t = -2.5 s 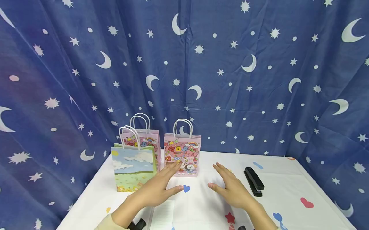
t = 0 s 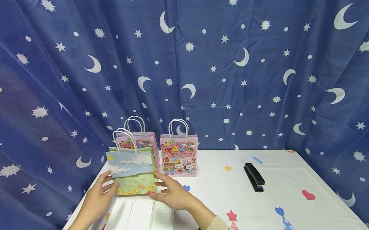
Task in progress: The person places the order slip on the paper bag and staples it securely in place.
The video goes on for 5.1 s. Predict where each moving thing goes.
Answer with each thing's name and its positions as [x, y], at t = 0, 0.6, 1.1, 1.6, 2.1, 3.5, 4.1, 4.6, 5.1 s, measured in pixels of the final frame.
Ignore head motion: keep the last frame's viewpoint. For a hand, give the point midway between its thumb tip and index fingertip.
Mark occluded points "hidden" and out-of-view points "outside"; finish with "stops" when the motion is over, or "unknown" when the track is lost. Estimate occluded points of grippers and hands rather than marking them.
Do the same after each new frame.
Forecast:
blue and green landscape paper bag: [131, 172] [153, 172] [178, 172] [200, 176] [201, 180] stops
left hand: [116, 176] [135, 175] [160, 176] [181, 180] [183, 183] [185, 165] stops
right hand: [150, 182] [173, 178] [200, 173] [219, 162] [221, 171] [214, 165] stops

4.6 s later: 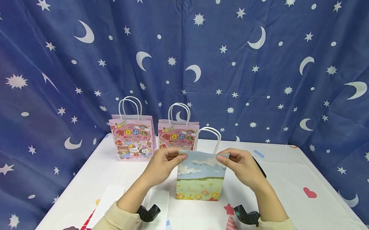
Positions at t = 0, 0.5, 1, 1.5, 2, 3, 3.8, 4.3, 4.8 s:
white order slip: [159, 206] [159, 206] [159, 206] [159, 206] [162, 202] [183, 173] [200, 172] [203, 169] [202, 165]
left hand: [186, 158] [185, 158] [168, 176] [156, 196] [159, 188] [174, 159] [191, 155] [192, 157] [193, 154]

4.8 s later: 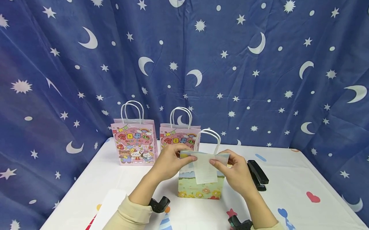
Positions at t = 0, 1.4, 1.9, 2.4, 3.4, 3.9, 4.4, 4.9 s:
white order slip: [205, 169] [201, 165] [199, 164] stops
black stapler: [258, 174] [258, 174] [258, 174] [255, 174] [247, 151] [241, 143] [233, 146] [206, 145]
right hand: [212, 161] [230, 152] [255, 159] [258, 165] [251, 148] [244, 144] [241, 148] [214, 150]

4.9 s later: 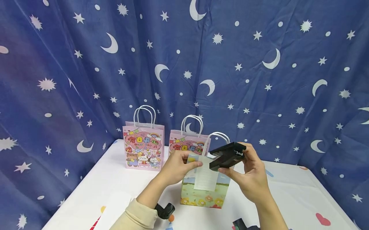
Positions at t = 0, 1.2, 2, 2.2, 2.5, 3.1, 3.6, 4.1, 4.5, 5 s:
black stapler: [228, 155] [216, 153] [215, 152] stops
left hand: [199, 165] [202, 163] [204, 161] [209, 164] [210, 165] [209, 164] stops
right hand: [225, 160] [215, 157] [213, 157] [213, 157] [213, 158] [211, 163] [212, 162] [212, 161] stops

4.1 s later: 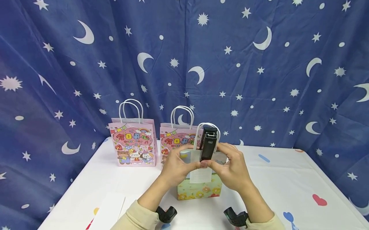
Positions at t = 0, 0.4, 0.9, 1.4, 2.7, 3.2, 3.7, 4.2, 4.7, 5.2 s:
black stapler: [209, 144] [208, 143] [207, 142] [207, 143] [211, 145] [213, 146] [216, 144] [231, 141] [246, 130] [251, 135]
right hand: [204, 154] [203, 152] [203, 151] [203, 151] [205, 154] [212, 148] [215, 146] [224, 144] [244, 133] [254, 131]

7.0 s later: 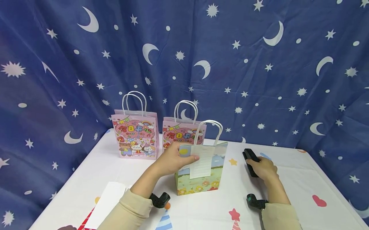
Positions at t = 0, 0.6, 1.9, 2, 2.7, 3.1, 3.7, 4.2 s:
blue and green landscape paper bag: [200, 169] [199, 168] [215, 159] [219, 156] [230, 149] stops
white order slip: [201, 162] [200, 160] [216, 151] [219, 148] [230, 140] stops
black stapler: [252, 162] [258, 172] stops
left hand: [199, 154] [194, 159] [195, 156] [196, 154] [209, 155] [211, 151] [210, 151] [212, 155]
right hand: [253, 158] [224, 158] [229, 160] [231, 158] [244, 151] [245, 144] [240, 146] [248, 141]

